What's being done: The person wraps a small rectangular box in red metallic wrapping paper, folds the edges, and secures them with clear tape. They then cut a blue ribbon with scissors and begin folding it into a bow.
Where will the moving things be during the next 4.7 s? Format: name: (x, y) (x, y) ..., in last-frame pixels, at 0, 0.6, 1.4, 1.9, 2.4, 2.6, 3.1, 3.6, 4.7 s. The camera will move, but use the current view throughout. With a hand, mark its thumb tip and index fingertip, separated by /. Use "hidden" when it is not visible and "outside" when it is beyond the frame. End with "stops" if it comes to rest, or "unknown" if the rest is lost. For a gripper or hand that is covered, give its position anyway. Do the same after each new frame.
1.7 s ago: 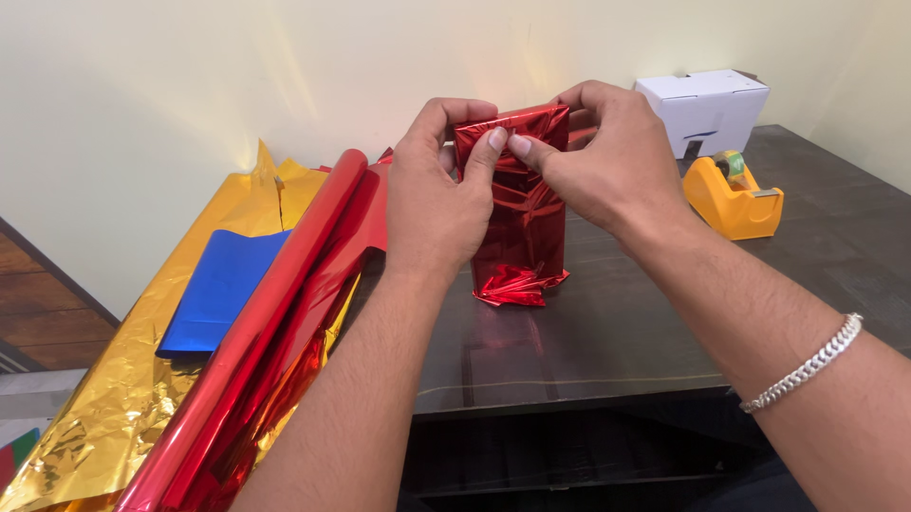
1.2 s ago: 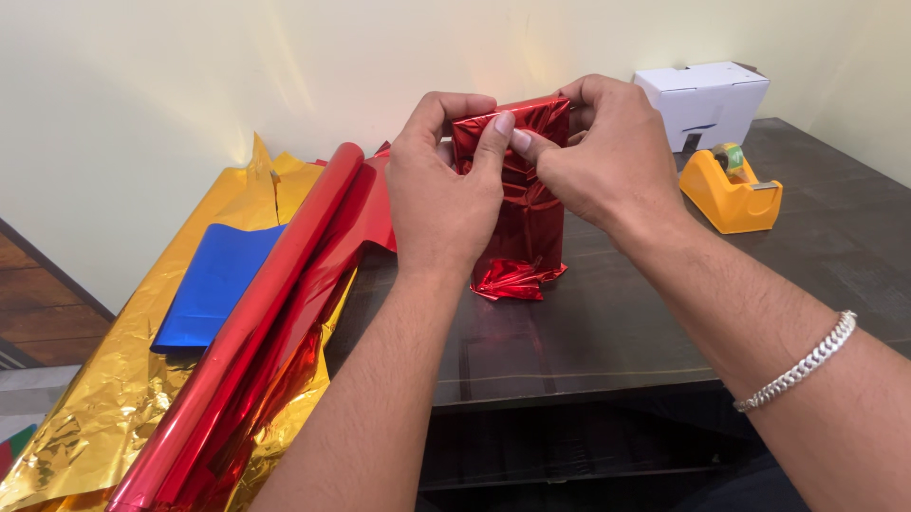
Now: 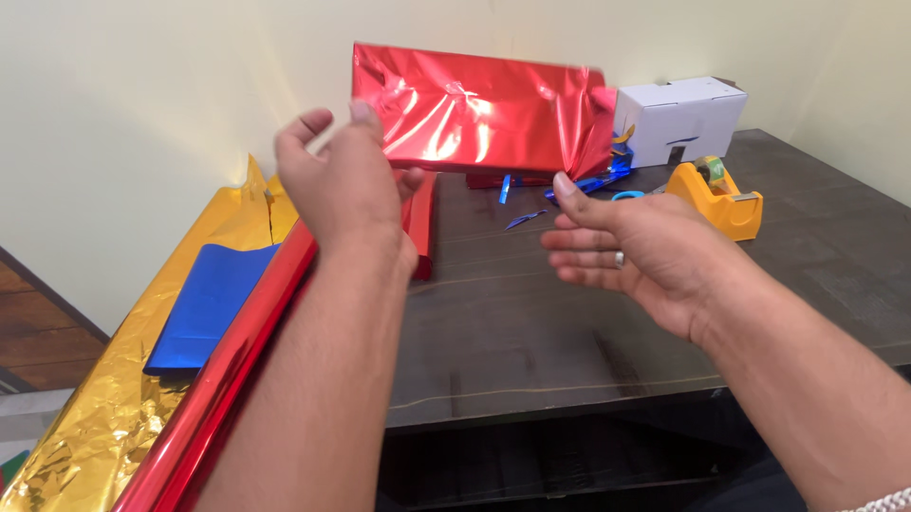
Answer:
box wrapped in red metallic paper: (481, 111) (545, 133) (520, 194) (529, 207) (527, 205) (528, 205) (534, 203) stops
left hand: (363, 113)/(334, 115) (473, 228)/(440, 193) (474, 80)/(493, 101) (517, 97)/(502, 99) (526, 131)/(493, 95) (533, 125)/(499, 95) (556, 117)/(508, 101) (540, 120)/(509, 107) (538, 122)/(476, 87)
right hand: (563, 189)/(563, 222) (615, 100)/(603, 104) (554, 150)/(545, 136) (575, 118)/(582, 123) (578, 115)/(580, 124) (575, 120)/(579, 129) (587, 120)/(596, 115) (584, 126)/(579, 117) (579, 153)/(568, 121)

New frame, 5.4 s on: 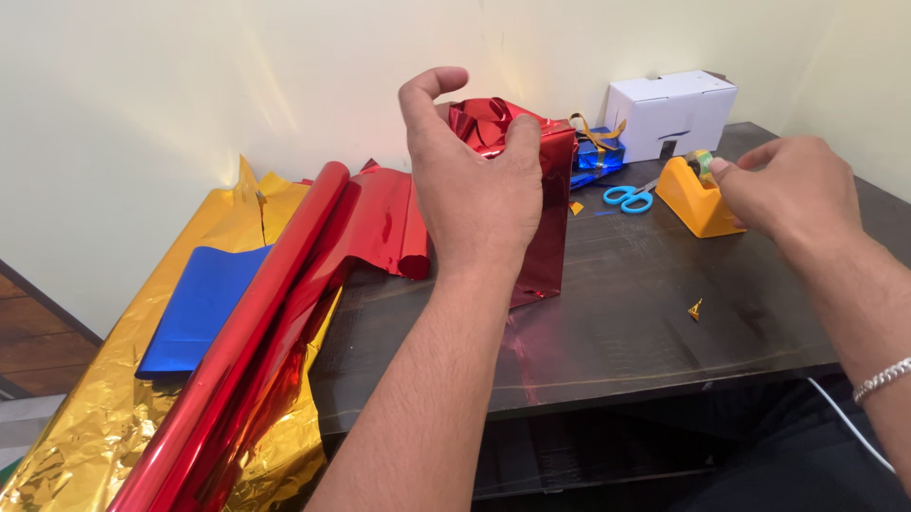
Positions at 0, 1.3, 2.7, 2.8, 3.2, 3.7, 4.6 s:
piece of clear tape: hidden (731, 184) (632, 137) (606, 125) (550, 126) (552, 130) hidden
right hand: (712, 167)/(737, 175) (755, 180)/(761, 194) (656, 147)/(687, 113) (618, 129)/(650, 87) (556, 128)/(576, 113) (562, 133)/(575, 138) (570, 213)/(542, 131)

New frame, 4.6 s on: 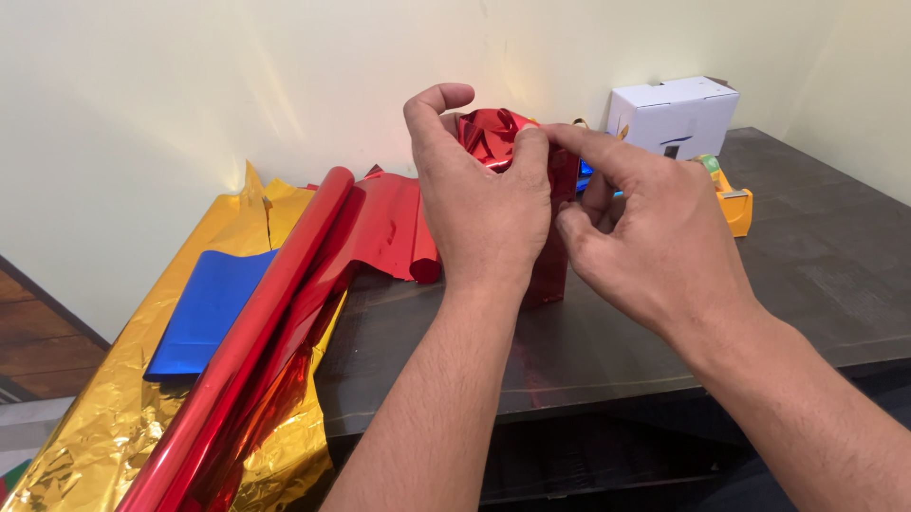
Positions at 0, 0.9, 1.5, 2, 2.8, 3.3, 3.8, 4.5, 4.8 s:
box wrapped in red metallic paper: (527, 209) (527, 208) (528, 212) (529, 212) (528, 210) (529, 210) (514, 207) (489, 226) (497, 227)
piece of clear tape: hidden hidden hidden hidden (740, 201) (765, 183) (595, 44) (561, 54) (555, 36)
left hand: (530, 127)/(461, 95) (530, 125)/(461, 90) (530, 130)/(461, 94) (533, 128)/(464, 90) (531, 128)/(462, 91) (530, 127)/(461, 92) (525, 109)/(447, 77) (425, 145)/(417, 131) (438, 149)/(434, 144)
right hand: (575, 217)/(548, 136) (716, 192)/(739, 208) (735, 182)/(760, 190) (741, 169)/(750, 181) (752, 197)/(753, 213) (759, 180)/(766, 188) (553, 143)/(585, 68) (529, 171)/(563, 54) (519, 156)/(550, 29)

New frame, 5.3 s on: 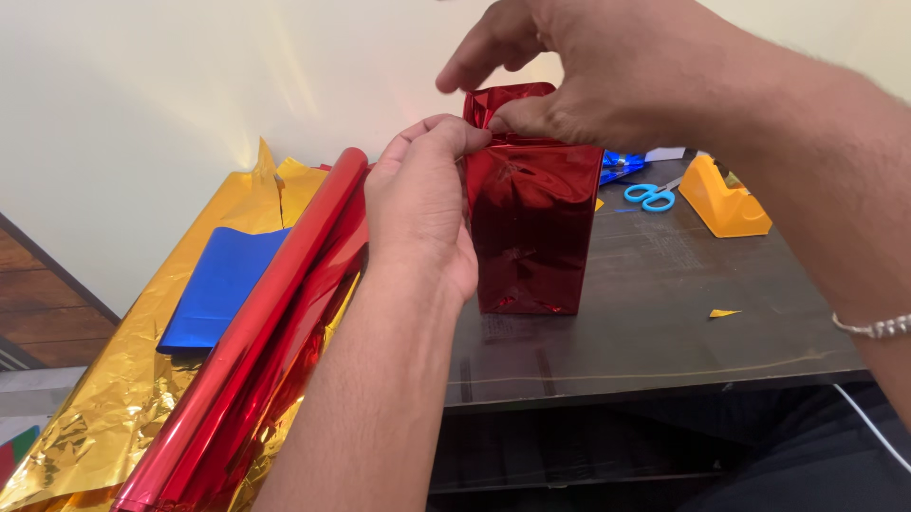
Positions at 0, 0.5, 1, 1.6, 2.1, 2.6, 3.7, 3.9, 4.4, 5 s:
box wrapped in red metallic paper: (532, 216) (530, 215) (533, 214) (532, 215) (546, 220) (542, 228) (562, 225) stops
piece of clear tape: (436, 92) (411, 22) (474, 31) (487, 41) (499, 42) (551, 63) (548, 158) (552, 162) stops
left hand: (474, 135)/(460, 118) (481, 133)/(466, 115) (488, 139)/(479, 124) (468, 129)/(472, 120) (474, 129)/(499, 110) (494, 130)/(502, 111) (531, 149)/(522, 105) (533, 149)/(520, 105) (542, 146)/(531, 108) (544, 150)/(530, 111)
right hand: (487, 130)/(451, 70) (486, 135)/(479, 108) (509, 135)/(483, 82) (506, 159)/(496, 32) (521, 153)/(515, 97) (525, 152)/(563, 62) (562, 155)/(569, 176) (572, 162)/(567, 182) (566, 165)/(570, 192) (568, 164)/(582, 193)

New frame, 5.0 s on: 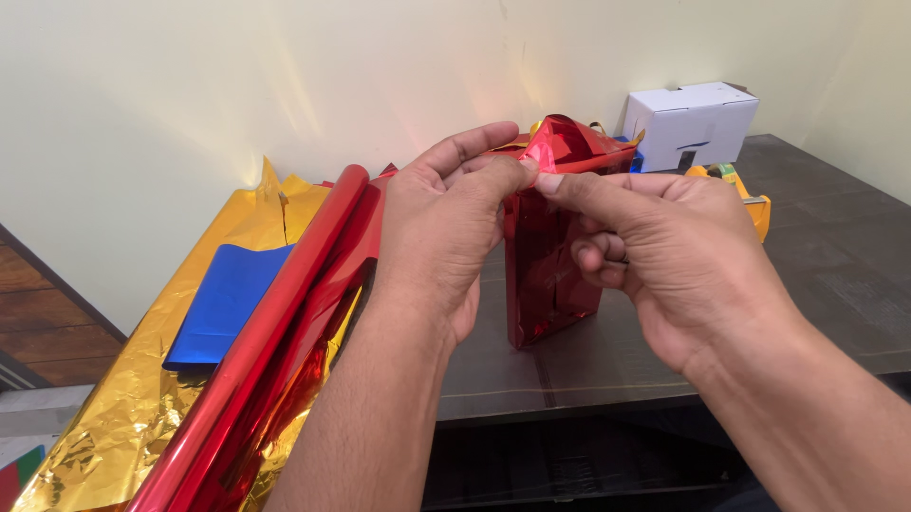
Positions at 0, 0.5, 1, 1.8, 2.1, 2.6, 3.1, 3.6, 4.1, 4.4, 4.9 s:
left hand: (529, 165)/(515, 128) (520, 160)/(514, 129) (517, 154)/(529, 139) (519, 138)/(515, 136) (517, 136)/(514, 133) (517, 146)/(514, 143) (545, 150)/(520, 169) (541, 162)/(516, 165) (546, 166)/(520, 166) stops
right hand: (553, 179)/(568, 206) (553, 215)/(571, 233) (617, 123)/(600, 104) (595, 132)/(585, 119) (606, 138)/(590, 127) (605, 140)/(578, 132) (570, 161)/(577, 130) (704, 148)/(708, 131) (728, 189)/(760, 215) (736, 190)/(766, 199) (764, 167)/(787, 187)

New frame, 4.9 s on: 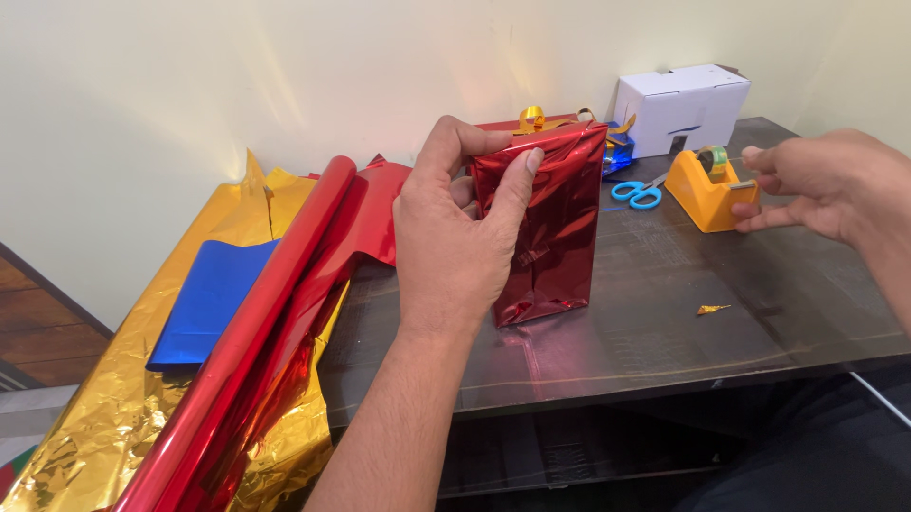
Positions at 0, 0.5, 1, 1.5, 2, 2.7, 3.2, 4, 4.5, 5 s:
box wrapped in red metallic paper: (541, 225) (542, 225) (542, 227) (542, 224) (543, 224) (550, 226) (540, 221) (551, 244) (556, 264) (560, 259)
piece of clear tape: hidden (738, 184) (746, 198) (684, 160) (550, 164) hidden hidden hidden hidden hidden
left hand: (534, 155)/(504, 159) (532, 157)/(506, 157) (535, 157)/(509, 157) (534, 155)/(507, 155) (532, 157)/(509, 154) (571, 158)/(522, 167) (551, 143)/(494, 120) (496, 240)/(471, 231) (515, 272)/(476, 242) (552, 299)/(501, 258)
right hand: (755, 150)/(777, 170) (760, 182)/(758, 187) (759, 205)/(796, 194) (704, 165)/(745, 135) (550, 165)/(597, 114) (574, 180)/(613, 140) (602, 211)/(617, 202) (616, 224)/(623, 233) (621, 222)/(652, 214) (561, 194)/(567, 186)

